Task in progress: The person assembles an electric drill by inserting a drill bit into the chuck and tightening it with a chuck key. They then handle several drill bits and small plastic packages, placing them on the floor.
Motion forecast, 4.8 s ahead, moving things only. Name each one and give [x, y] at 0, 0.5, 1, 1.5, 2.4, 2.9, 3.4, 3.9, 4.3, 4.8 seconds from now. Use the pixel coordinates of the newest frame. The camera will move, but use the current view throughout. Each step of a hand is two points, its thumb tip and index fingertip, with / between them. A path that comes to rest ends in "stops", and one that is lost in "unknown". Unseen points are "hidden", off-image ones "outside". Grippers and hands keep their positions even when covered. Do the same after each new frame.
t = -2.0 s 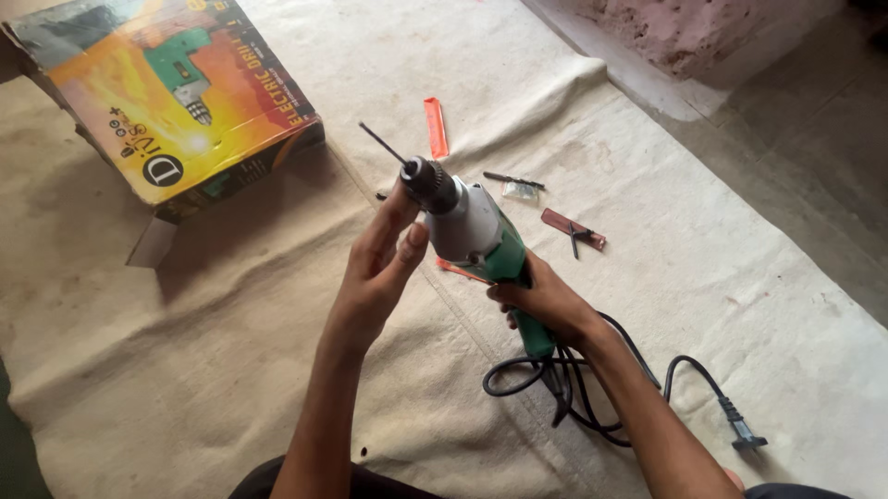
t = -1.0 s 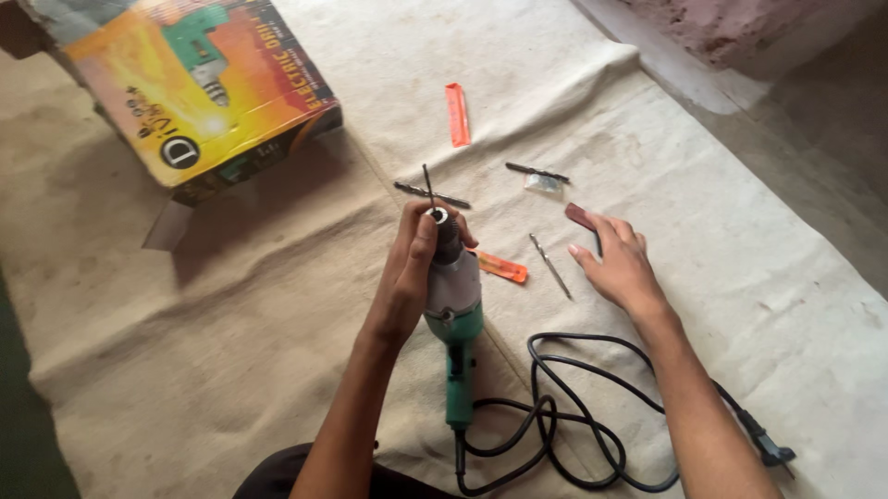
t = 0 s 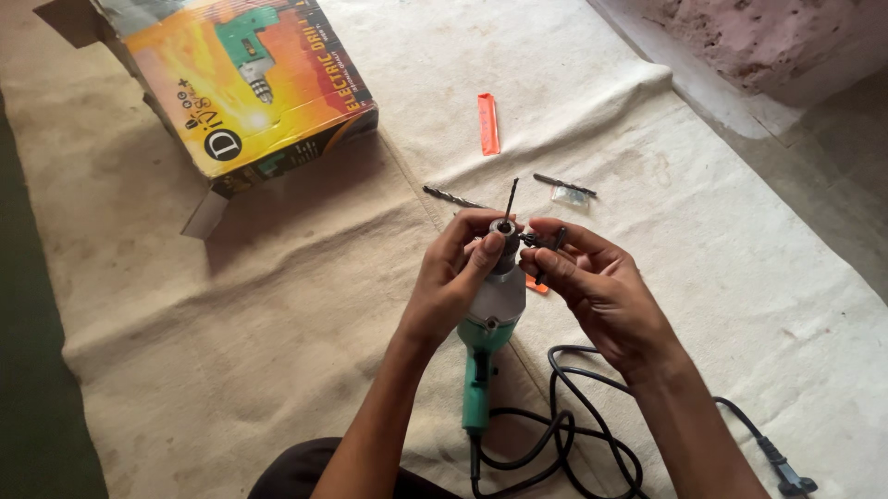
black T-shaped chuck key: [549, 241] [545, 239] [535, 250] [539, 248] [543, 246] [541, 244] [533, 251] [541, 255] [534, 243] [534, 249]
left hand: [498, 240]/[511, 226] [499, 239]/[511, 223] [511, 242]/[528, 220] [500, 237]/[518, 216] [493, 238]/[511, 223] [495, 237]/[514, 228] [490, 238]/[508, 226] [493, 238]/[514, 227] [491, 237]/[510, 222] [491, 242]/[507, 217]
right hand: [548, 257]/[535, 228] [539, 252]/[525, 240] [533, 257]/[533, 249] [515, 298]/[535, 235] [763, 350]/[790, 357] unknown

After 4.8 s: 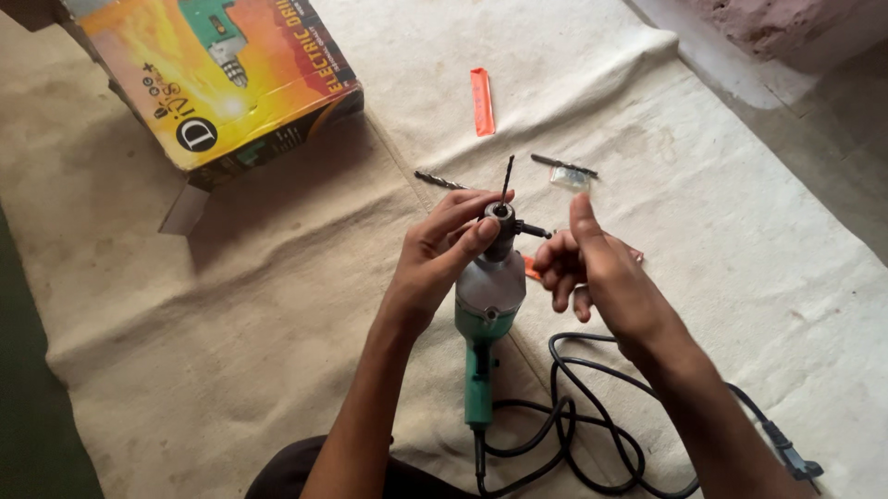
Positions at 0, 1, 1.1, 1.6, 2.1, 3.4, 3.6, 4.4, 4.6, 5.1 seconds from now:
right hand: [572, 212]/[541, 261] [558, 220]/[542, 278] [550, 224]/[542, 262] [544, 246]/[551, 227] [569, 230]/[568, 229] [568, 213]/[558, 271] [557, 223]/[539, 263] [580, 211]/[552, 297] [538, 238]/[546, 281] [588, 209]/[551, 292]

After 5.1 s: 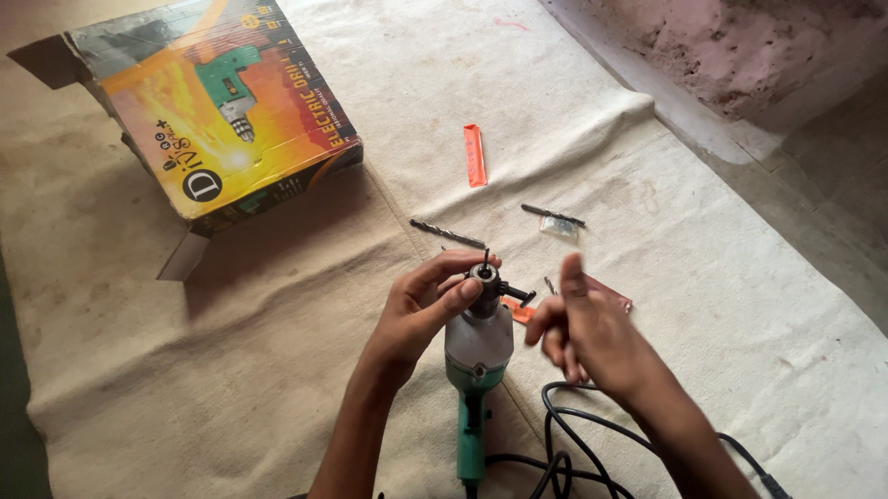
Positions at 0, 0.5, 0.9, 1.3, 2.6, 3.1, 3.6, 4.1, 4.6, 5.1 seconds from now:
right hand: [561, 265]/[532, 342] [512, 311]/[526, 316] [561, 270]/[544, 364] [512, 305]/[537, 322] [601, 249]/[548, 346] [513, 307]/[538, 306] [543, 278]/[530, 353] [553, 280]/[524, 331] [518, 308]/[522, 311] [557, 269]/[533, 329]

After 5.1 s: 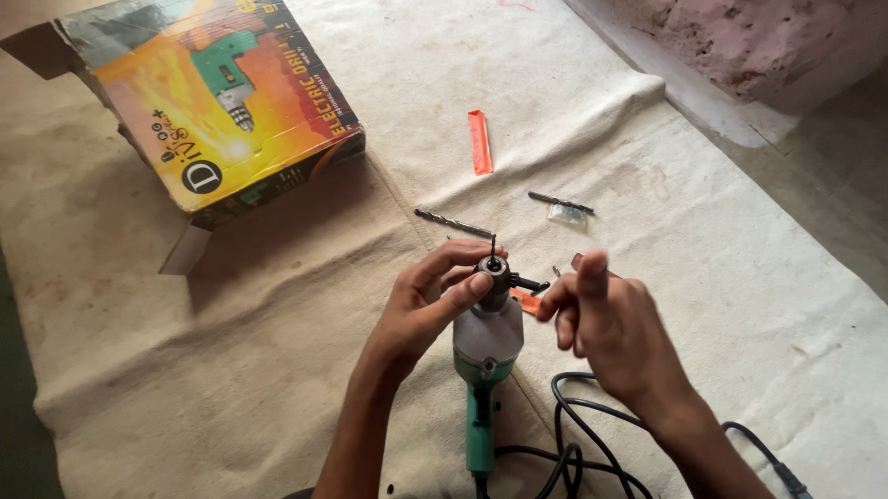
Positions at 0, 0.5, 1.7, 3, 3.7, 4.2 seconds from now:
right hand: [569, 262]/[543, 322] [527, 288]/[538, 291] [529, 309]/[533, 279] [546, 268]/[525, 332] [592, 242]/[555, 332] [531, 296]/[533, 299]

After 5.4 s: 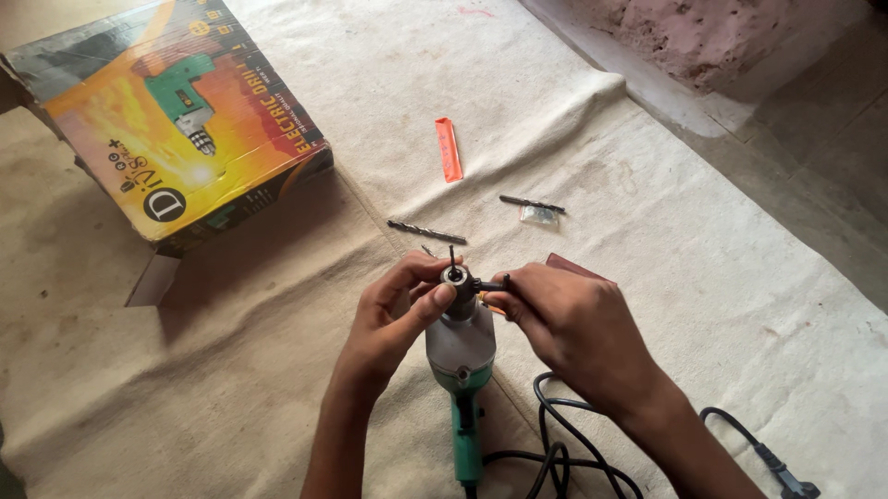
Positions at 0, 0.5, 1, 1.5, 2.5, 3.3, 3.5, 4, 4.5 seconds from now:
green and grey electric drill with bit: [461, 365] [465, 366] [468, 368] [480, 368] [477, 368] [476, 367] [472, 365] [473, 363] [477, 370]
black T-shaped chuck key: [495, 286] [502, 289] [508, 290] [518, 295] [512, 293] [507, 293] [506, 299] [503, 288] [507, 301]
right hand: [494, 298]/[512, 302] [519, 269]/[502, 335] [524, 268]/[517, 316] [512, 304]/[506, 331] [513, 296]/[500, 323] [548, 260]/[522, 317] [509, 289]/[507, 327] [524, 289]/[518, 303] [519, 281]/[504, 304]

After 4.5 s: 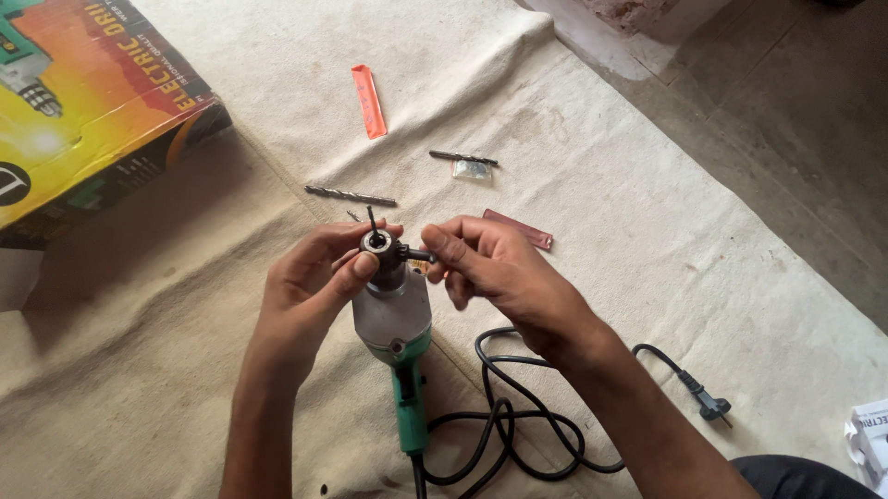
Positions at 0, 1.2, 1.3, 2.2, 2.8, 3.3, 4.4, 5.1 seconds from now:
green and grey electric drill with bit: [394, 335] [391, 331] [393, 332] [370, 326] [380, 334] [388, 337] stops
black T-shaped chuck key: [422, 256] [409, 251] [411, 251] [400, 231] [422, 250] [443, 248] [446, 311] [428, 247]
left hand: [371, 261]/[380, 230] [369, 259]/[382, 227] [369, 258]/[383, 227] [340, 245]/[353, 216] [363, 256]/[378, 226] [377, 260]/[389, 225] [364, 261]/[377, 226] [376, 261]/[388, 227]
right hand: [432, 233]/[419, 261] [420, 274]/[428, 273] [416, 280]/[426, 278] [405, 287]/[390, 276] [422, 260]/[422, 253] [437, 225]/[455, 173] [452, 313]/[451, 299] [436, 261]/[435, 239]

